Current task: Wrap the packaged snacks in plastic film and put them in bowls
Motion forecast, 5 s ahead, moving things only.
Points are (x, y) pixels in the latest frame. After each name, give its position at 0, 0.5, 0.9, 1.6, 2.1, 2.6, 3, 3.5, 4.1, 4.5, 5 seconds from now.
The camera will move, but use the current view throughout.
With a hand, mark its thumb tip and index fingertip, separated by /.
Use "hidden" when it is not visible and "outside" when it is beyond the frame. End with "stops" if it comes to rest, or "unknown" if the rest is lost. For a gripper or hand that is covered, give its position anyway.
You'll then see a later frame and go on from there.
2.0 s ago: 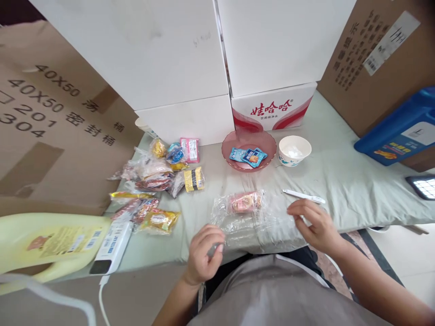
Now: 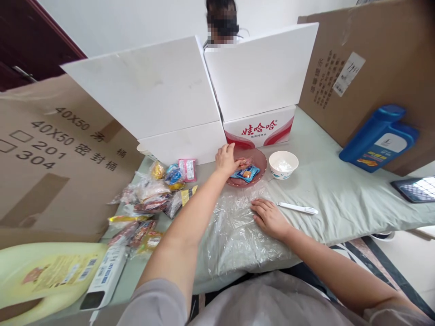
clear plastic film sheet: (239, 226) (239, 232) (249, 231) (247, 236) (244, 227) (244, 228) (244, 223) (245, 222) (245, 224) (243, 219) (244, 217)
left hand: (240, 160)/(235, 146) (226, 210)/(223, 198) (226, 266)/(228, 253) (212, 266)/(216, 264) (209, 236)/(210, 234) (212, 225)/(213, 226) (212, 220)/(212, 218) (243, 234)/(242, 216) (207, 251)/(214, 249) (207, 225)/(209, 222) (227, 224)/(224, 212)
right hand: (254, 216)/(250, 209) (250, 221)/(249, 203) (274, 212)/(269, 204) (298, 260)/(282, 242) (282, 224)/(278, 226) (274, 216)/(272, 215) (273, 208)/(275, 210) (254, 231)/(251, 212) (283, 239)/(278, 237) (276, 212)/(274, 212) (260, 220)/(258, 207)

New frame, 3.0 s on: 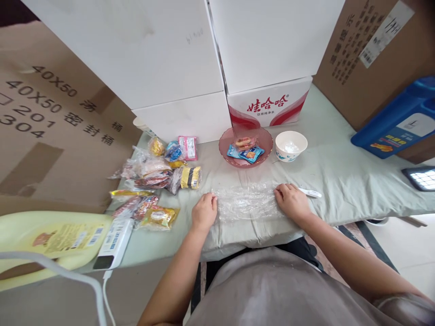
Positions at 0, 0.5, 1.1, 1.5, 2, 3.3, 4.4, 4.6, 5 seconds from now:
clear plastic film sheet: (246, 203) (247, 202) (247, 204) (245, 198) (246, 196) (245, 201) (238, 191) (245, 204) (250, 213)
left hand: (214, 198)/(214, 197) (244, 213)/(244, 196) (209, 226)/(216, 225) (209, 202)/(211, 200) (229, 203)/(227, 191) (245, 206)/(246, 195) (235, 195)/(239, 190) (240, 199)/(242, 189) (242, 202)/(245, 198)
right hand: (276, 190)/(277, 192) (255, 210)/(253, 192) (284, 219)/(279, 217) (279, 193)/(277, 194) (263, 200)/(261, 188) (257, 210)/(251, 214) (242, 216)/(238, 195) (250, 242)/(243, 217) (255, 237)/(250, 230)

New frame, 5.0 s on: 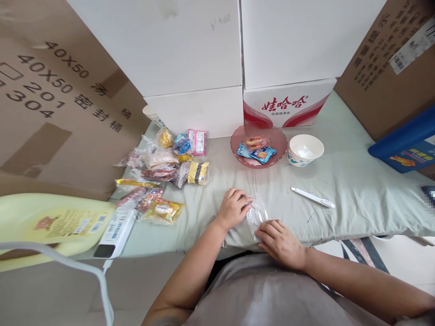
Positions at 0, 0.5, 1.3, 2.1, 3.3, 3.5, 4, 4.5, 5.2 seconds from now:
white utility knife: (313, 197) (313, 197) (313, 197) (313, 197) (281, 196) (259, 199) (301, 192) (312, 198) (312, 198)
clear plastic film sheet: (256, 216) (250, 207) (255, 199) hidden hidden hidden hidden hidden hidden
yellow snack packets with dark stripe: (198, 172) (198, 172) (198, 172) (198, 172) (250, 196) (249, 197) (251, 200) (252, 206) (253, 207)
clear plastic film sheet: (198, 172) (198, 172) (198, 172) (198, 172) (251, 194) (250, 194) (252, 197) (255, 206) (259, 206)
left hand: (248, 204)/(252, 199) (247, 205)/(252, 194) (250, 206)/(247, 199) (245, 201)/(247, 200) (247, 211)/(252, 211) (244, 209)/(249, 208) (246, 206)/(245, 197) (216, 204)/(213, 205) (250, 209)/(250, 196)
right hand: (260, 242)/(255, 233) (250, 208)/(248, 206) (261, 188)/(259, 186) (296, 158)/(295, 157) (291, 202)/(282, 196) (268, 204)/(258, 197) (300, 197)/(297, 189) (294, 194)/(290, 193) (276, 196)/(266, 193)

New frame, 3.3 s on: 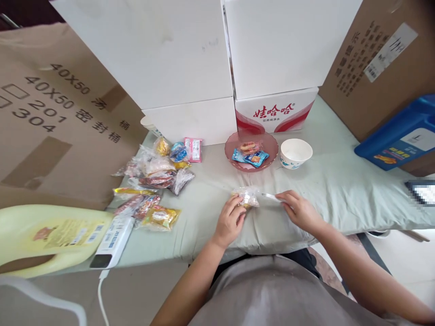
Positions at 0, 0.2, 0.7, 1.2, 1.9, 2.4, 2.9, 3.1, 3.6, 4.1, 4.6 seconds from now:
white utility knife: (274, 197) (253, 201) (293, 193) (304, 198) stops
yellow snack packets with dark stripe: (245, 199) (244, 200) (246, 202) (247, 209) (249, 209) (247, 216) (250, 210) (253, 211) (221, 197) (244, 159) (246, 160)
clear plastic film sheet: (246, 197) (244, 197) (247, 200) (250, 208) (253, 208) (245, 209) (246, 216) (248, 216) (250, 219) (250, 218) (247, 219)
left hand: (242, 213)/(247, 214) (240, 211)/(244, 210) (242, 209)/(240, 200) (213, 207)/(209, 209) (245, 212)/(245, 199) (248, 232)/(248, 225) (246, 214)/(251, 209) (253, 222)/(256, 215) (222, 200)/(219, 197) (247, 177)/(253, 171) (214, 212)/(215, 206)
right hand: (284, 202)/(275, 197) (261, 205)/(252, 199) (292, 198)/(289, 190) (286, 195)/(283, 194) (269, 197)/(261, 195) (275, 250)/(271, 241) (267, 236)/(270, 231) (266, 233)/(269, 231) (266, 232)/(270, 231) (266, 231)/(270, 230) (281, 227)/(279, 219)

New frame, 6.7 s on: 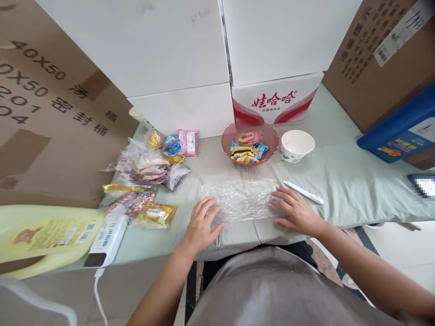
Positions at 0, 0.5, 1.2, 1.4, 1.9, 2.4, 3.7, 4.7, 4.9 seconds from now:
clear plastic film sheet: (242, 200) (242, 199) (238, 195) (239, 197) (245, 206) (256, 206) (257, 207) (255, 201) (255, 199)
left hand: (223, 221)/(223, 208) (207, 226)/(211, 223) (203, 194)/(202, 190) (215, 195)/(213, 187) (237, 214)/(236, 203) (247, 227)/(258, 227) (252, 202)/(259, 193) (247, 202)/(255, 187) (255, 203)/(257, 197)
right hand: (274, 218)/(269, 202) (284, 212)/(279, 212) (270, 186)/(270, 185) (260, 197)/(259, 186) (273, 238)/(265, 220) (274, 237)/(262, 235) (261, 232)/(254, 220) (258, 193)/(260, 194) (258, 192)/(260, 193)

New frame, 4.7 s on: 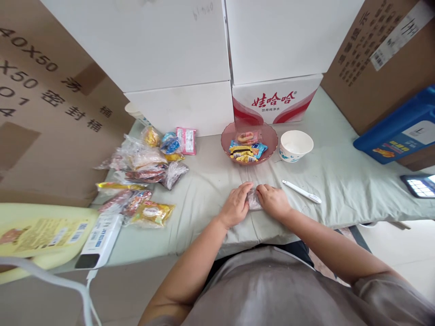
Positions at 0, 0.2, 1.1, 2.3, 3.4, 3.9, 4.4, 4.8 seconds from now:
white utility knife: (302, 192) (302, 192) (302, 192) (302, 192) (254, 195) (304, 192) (312, 196) (312, 196)
dark blue snack packet: (170, 144) (170, 144) (170, 144) (222, 168) (247, 194) (251, 194) (242, 188) (244, 189)
clear plastic film sheet: (170, 144) (170, 144) (170, 144) (224, 168) (249, 191) (253, 189) (247, 184) (245, 184)
left hand: (246, 201)/(255, 186) (254, 202)/(256, 196) (252, 202)/(255, 196) (223, 170)/(218, 158) (251, 201)/(246, 188) (247, 193)/(247, 188) (209, 181)/(208, 180) (233, 189)/(234, 183)
right hand: (257, 191)/(259, 193) (257, 191)/(259, 192) (291, 152)/(288, 151) (279, 156)/(281, 153) (263, 199)/(255, 193) (280, 193)/(277, 182) (285, 181)/(281, 178) (256, 195)/(253, 187)

